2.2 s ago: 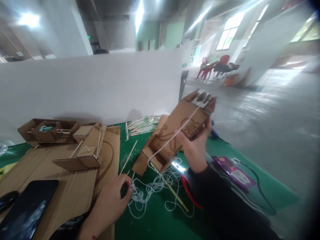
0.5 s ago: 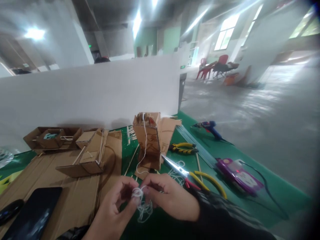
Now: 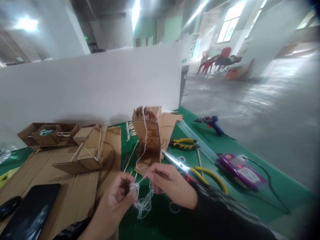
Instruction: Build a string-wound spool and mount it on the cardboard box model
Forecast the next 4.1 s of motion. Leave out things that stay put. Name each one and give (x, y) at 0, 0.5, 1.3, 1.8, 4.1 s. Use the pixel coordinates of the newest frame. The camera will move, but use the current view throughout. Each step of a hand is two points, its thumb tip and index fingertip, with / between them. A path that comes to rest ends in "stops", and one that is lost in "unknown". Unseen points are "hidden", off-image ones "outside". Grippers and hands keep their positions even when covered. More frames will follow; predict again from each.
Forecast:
tangled white string: (142, 198) (145, 197) (152, 192) (151, 192) (164, 186)
left hand: (136, 187)/(133, 183) (138, 190)/(136, 184) (140, 187)/(138, 191) (135, 180)/(137, 186) (86, 189)/(90, 198)
right hand: (146, 172)/(146, 180) (156, 159)/(155, 167) (175, 144)/(172, 148) (171, 147)/(169, 148) (168, 166)/(163, 158)

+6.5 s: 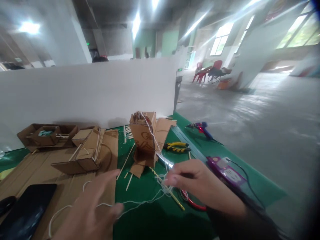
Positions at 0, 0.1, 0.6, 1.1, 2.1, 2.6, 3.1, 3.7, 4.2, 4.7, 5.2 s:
tangled white string: (163, 187) (157, 192) (161, 181) (162, 184) (159, 179) (166, 178) (168, 179) (192, 161) (167, 172) (179, 150) (177, 148)
yellow twisted stick: (169, 191) (169, 191) (169, 191) (169, 191) (169, 191) (169, 191) (169, 191) (202, 174) (168, 188) (158, 191) (141, 202)
right hand: (164, 181)/(168, 190) (153, 188)/(157, 194) (164, 174)/(161, 170) (169, 172)/(167, 162) (166, 182)/(168, 189) unknown

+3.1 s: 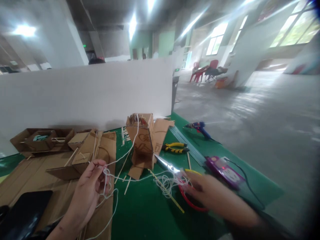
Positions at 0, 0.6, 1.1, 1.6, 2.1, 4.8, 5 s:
tangled white string: (165, 183) (189, 163) (163, 176) (175, 152) (174, 151) (119, 172) (104, 177)
yellow twisted stick: (167, 192) (198, 179) (163, 195) (155, 196) (139, 207) (132, 207) (132, 207)
left hand: (109, 166)/(104, 165) (106, 168)/(108, 171) (161, 197)/(157, 186) (151, 219)/(155, 192) (134, 220)/(141, 203) (79, 139)/(72, 157) (86, 145)/(79, 166)
right hand: (188, 183)/(181, 178) (200, 153)/(198, 159) (169, 168)/(169, 176) (184, 144)/(184, 146) (183, 139)/(180, 144) (198, 152)/(193, 151) (190, 191)/(174, 169)

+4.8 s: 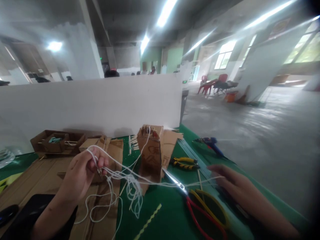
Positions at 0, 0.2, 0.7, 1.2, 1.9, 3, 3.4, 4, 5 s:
tangled white string: (131, 186) (120, 191) (129, 194) (166, 181) (162, 183) (169, 186) (168, 192) (166, 194) (160, 190)
left hand: (99, 149)/(91, 166) (106, 156)/(98, 177) (112, 165)/(112, 189) unknown
right hand: (213, 173)/(207, 172) (206, 218)/(187, 189) (136, 198)/(139, 199) (173, 172)/(174, 176) (172, 178)/(170, 181) (177, 170)/(181, 179) (183, 169)/(193, 180) (189, 169)/(186, 166) (169, 173)/(170, 183)

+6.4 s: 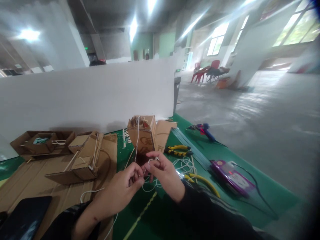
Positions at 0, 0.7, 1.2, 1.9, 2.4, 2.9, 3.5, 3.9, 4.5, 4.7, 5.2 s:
tangled white string: (149, 180) (148, 180) (146, 181) (145, 183) (142, 183) (142, 183) (144, 183) (145, 184) (140, 178) (142, 179) (144, 183)
left hand: (144, 176)/(142, 178) (142, 187)/(142, 188) (135, 182)/(134, 179) (137, 171)/(139, 173) (139, 175)/(142, 178) (142, 180)/(148, 179) (139, 172)/(141, 173) (140, 173)/(144, 171) (141, 172)/(144, 174) (140, 172)/(143, 175) (139, 170)/(140, 173)
right hand: (145, 163)/(147, 157) (147, 163)/(148, 162) (145, 163)/(147, 166) (141, 171)/(144, 174) (142, 183)/(144, 186) (145, 181)/(146, 185) (142, 172)/(144, 173) (143, 169)/(143, 174) (144, 176)/(136, 166) (145, 177)/(141, 183) (146, 173)/(149, 182)

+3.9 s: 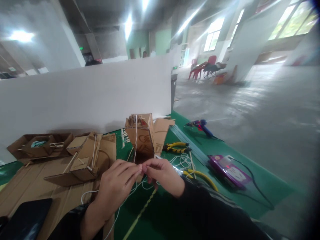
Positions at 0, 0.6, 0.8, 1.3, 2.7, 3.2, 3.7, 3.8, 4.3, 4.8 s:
tangled white string: (142, 181) (138, 176) (139, 177) (142, 181) stops
right hand: (141, 167)/(141, 172) (141, 174)/(133, 164) (142, 175)/(138, 181) (144, 170)/(146, 179) (146, 174)/(138, 169) (146, 170)/(142, 171) (142, 169)/(144, 173) (142, 170)/(143, 173) (142, 168)/(142, 166) (142, 170)/(144, 176)

